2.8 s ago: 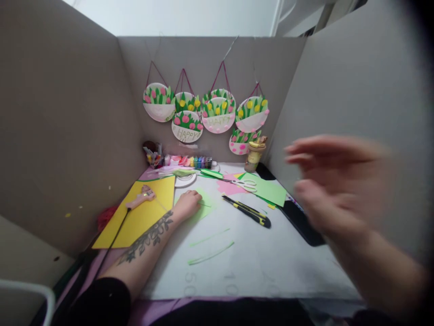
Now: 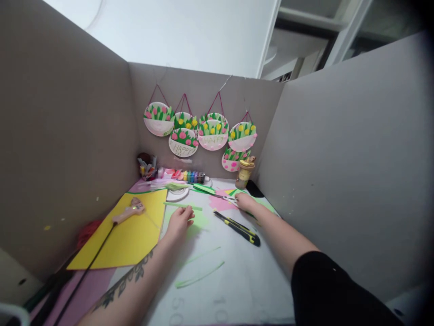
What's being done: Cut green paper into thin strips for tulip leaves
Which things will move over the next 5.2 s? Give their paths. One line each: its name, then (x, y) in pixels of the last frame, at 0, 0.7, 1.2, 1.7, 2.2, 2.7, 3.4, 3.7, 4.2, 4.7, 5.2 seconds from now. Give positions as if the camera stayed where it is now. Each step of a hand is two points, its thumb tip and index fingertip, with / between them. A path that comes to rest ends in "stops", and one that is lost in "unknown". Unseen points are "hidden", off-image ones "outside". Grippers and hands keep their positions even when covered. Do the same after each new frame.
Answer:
narrow light green paper strip: (184, 206) (185, 201) (184, 199) (177, 202) (177, 203) (177, 202) (177, 202) (180, 197) (182, 196) stops
white-handled scissors: (231, 199) (233, 203) (214, 225) stops
right hand: (238, 202)/(236, 201) (237, 216)/(236, 214) (216, 242)/(214, 235) (213, 247)/(211, 239) (214, 249)/(211, 241) (214, 250)/(211, 241) (214, 250)/(212, 241) (214, 248)/(214, 241) (215, 247)/(215, 241) stops

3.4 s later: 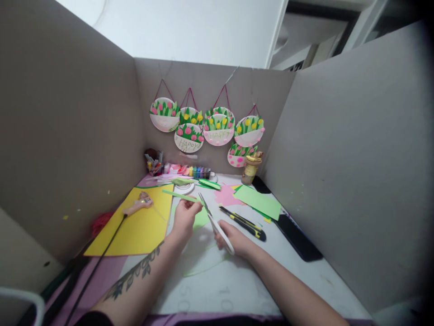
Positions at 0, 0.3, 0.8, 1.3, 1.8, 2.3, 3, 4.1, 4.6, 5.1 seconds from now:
narrow light green paper strip: (183, 197) (186, 192) (188, 191) (190, 191) (191, 190) (192, 190) (194, 192) (196, 194) (198, 196) (195, 194)
left hand: (202, 203)/(196, 201) (202, 202)/(197, 200) (200, 201)/(195, 200) (201, 200)/(195, 200) (201, 199)/(194, 198) (200, 199)/(198, 202) (201, 202)/(200, 208) (202, 203)/(200, 209) (203, 205)/(201, 210) (199, 201)/(197, 205)
right hand: (220, 244)/(217, 235) (219, 242)/(219, 235) (221, 241)/(221, 235) (222, 240)/(224, 236) (223, 239)/(224, 235) (223, 240)/(225, 236) (224, 241)/(225, 236) (226, 241)/(226, 236) stops

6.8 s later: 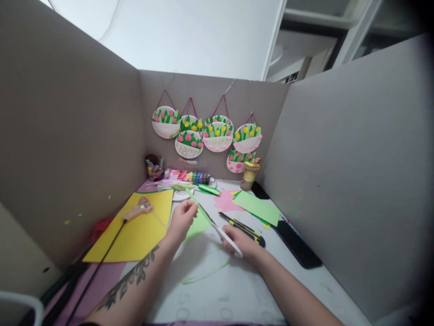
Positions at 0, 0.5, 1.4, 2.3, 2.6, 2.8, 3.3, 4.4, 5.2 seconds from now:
narrow light green paper strip: (197, 203) (198, 204) (200, 207) (201, 210) (203, 212) (203, 212) (205, 217) (208, 220) (210, 223)

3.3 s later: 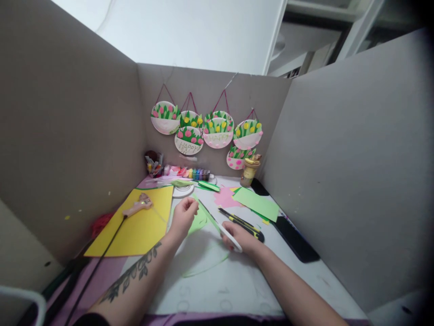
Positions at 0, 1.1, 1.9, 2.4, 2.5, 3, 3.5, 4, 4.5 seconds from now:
narrow light green paper strip: (205, 213) (208, 216) (210, 219) (210, 225) (210, 226) (209, 232) (212, 234) (223, 230) (225, 235)
white-handled scissors: (220, 225) (220, 225) (221, 226) (223, 227) (224, 227) (226, 228) (229, 218) (232, 208) (232, 213)
left hand: (198, 203)/(196, 207) (201, 205)/(199, 210) (201, 205)/(199, 211) (203, 208)/(200, 212) (203, 208)/(200, 213) (204, 213)/(201, 216) (205, 211)/(202, 215) (219, 236)/(222, 238) (223, 224)/(220, 229)

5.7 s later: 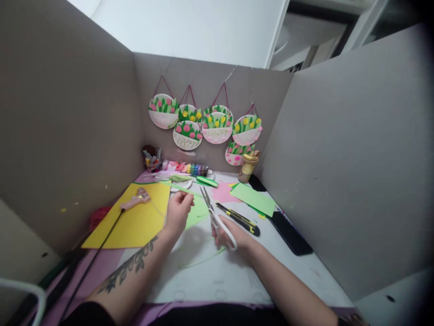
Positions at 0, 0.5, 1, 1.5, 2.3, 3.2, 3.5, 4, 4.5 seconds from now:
right hand: (214, 235)/(214, 231) (217, 238)/(215, 232) (217, 238)/(216, 233) (217, 238)/(216, 232) (221, 238)/(218, 232) (225, 239)/(222, 233) stops

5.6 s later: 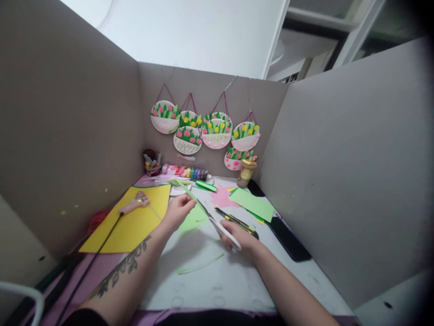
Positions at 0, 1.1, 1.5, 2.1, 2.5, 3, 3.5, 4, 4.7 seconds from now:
narrow light green paper strip: (190, 194) (194, 198) (194, 196) (194, 198) (196, 200) (198, 201) (198, 202) (198, 204) (201, 206)

